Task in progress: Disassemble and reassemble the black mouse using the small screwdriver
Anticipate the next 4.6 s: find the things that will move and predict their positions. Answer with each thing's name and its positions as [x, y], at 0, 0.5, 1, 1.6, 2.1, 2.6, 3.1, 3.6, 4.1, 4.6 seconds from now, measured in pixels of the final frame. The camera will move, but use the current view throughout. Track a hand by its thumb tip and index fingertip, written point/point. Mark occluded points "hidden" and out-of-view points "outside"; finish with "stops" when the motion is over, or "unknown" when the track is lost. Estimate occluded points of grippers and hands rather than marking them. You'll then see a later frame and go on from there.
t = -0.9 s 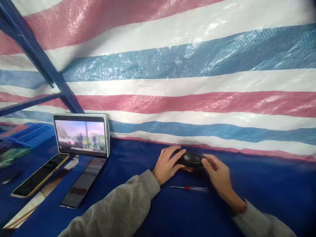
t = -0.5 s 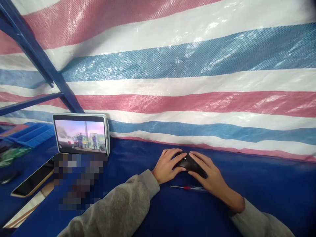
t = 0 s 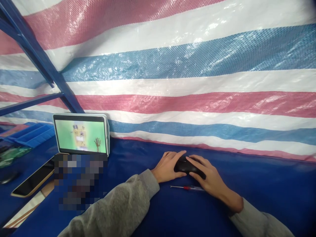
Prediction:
small screwdriver with clear and red handle: [192, 188] [192, 188] [192, 188] [192, 188] [192, 188] [192, 188] [197, 158] [194, 152] stops
left hand: [187, 176]/[187, 152] [186, 177]/[188, 153] [186, 176]/[187, 153] [186, 167]/[184, 151] [188, 174]/[190, 159] [185, 166]/[189, 157] [179, 157]/[185, 156] [182, 160]/[182, 159] [182, 160]/[183, 159] [183, 161]/[183, 161]
right hand: [191, 172]/[187, 158] [190, 172]/[186, 159] [190, 172]/[185, 159] [195, 168]/[190, 156] [193, 163]/[190, 158] [206, 190]/[200, 187] [201, 155]/[200, 157] [198, 150]/[198, 152] stops

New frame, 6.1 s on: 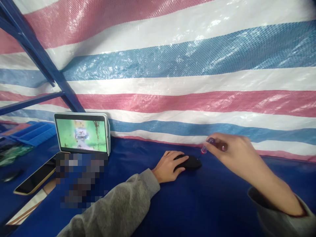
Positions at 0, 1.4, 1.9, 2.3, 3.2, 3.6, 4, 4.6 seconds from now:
small screwdriver with clear and red handle: [205, 147] [205, 154] stops
right hand: [206, 143]/[209, 147] [200, 144]/[204, 149] [201, 145]/[201, 146] [199, 146]/[204, 148] [201, 147]/[200, 140] [203, 149]/[196, 139] [201, 149]/[197, 140] [207, 150]/[202, 148]

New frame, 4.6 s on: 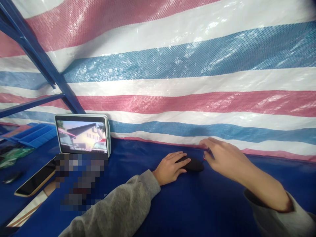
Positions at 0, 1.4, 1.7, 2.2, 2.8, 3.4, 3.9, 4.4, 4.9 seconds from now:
right hand: [207, 150]/[202, 148] [203, 147]/[201, 149] [200, 148]/[201, 148] [198, 147]/[201, 148] [206, 152]/[198, 150] [199, 147]/[198, 149] [205, 145]/[204, 151] [204, 146]/[200, 148] [198, 148]/[198, 146]

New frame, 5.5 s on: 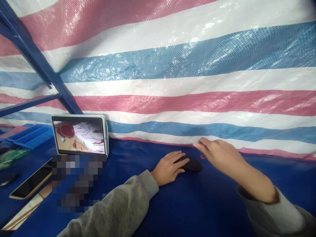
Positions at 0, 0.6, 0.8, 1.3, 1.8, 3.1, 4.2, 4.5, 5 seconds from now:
right hand: [196, 145]/[201, 149] [200, 147]/[195, 143] [196, 147]/[196, 143] [203, 148]/[196, 139] [199, 147]/[195, 138] [196, 148]/[195, 144] [198, 145]/[199, 146] [203, 146]/[197, 143] [194, 147]/[197, 146]

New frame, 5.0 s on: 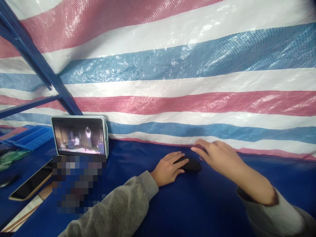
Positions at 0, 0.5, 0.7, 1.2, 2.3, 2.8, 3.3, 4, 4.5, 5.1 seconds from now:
black computer mouse: [189, 165] [189, 165] [189, 165] [189, 165] [186, 162] [183, 162] [188, 163] stops
small screwdriver with clear and red handle: [202, 156] [201, 155] [201, 155] [202, 154] [196, 178] [189, 190] stops
right hand: [194, 147]/[197, 146] [195, 146]/[197, 145] [200, 146]/[196, 145] [194, 145]/[198, 144] [201, 175]/[191, 176] [193, 175]/[186, 168] [191, 168]/[190, 157] [191, 168]/[189, 157] stops

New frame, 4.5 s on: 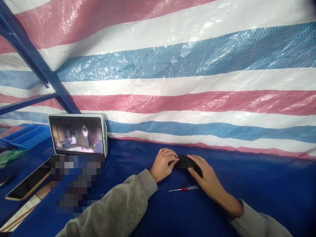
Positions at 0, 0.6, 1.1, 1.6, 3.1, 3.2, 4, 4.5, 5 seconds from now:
small screwdriver with clear and red handle: [188, 188] [188, 188] [188, 188] [188, 188] [195, 148] [195, 149] [198, 153] stops
left hand: [178, 160]/[181, 162] [179, 161]/[181, 161] [183, 172]/[185, 157] [183, 165]/[184, 153] unknown
right hand: [190, 167]/[187, 156] [190, 167]/[187, 157] [189, 169]/[187, 156] [191, 166]/[189, 156] [195, 142]/[195, 144] [197, 142]/[196, 145] [201, 147]/[191, 144] [200, 148]/[190, 146] [199, 146]/[189, 141]

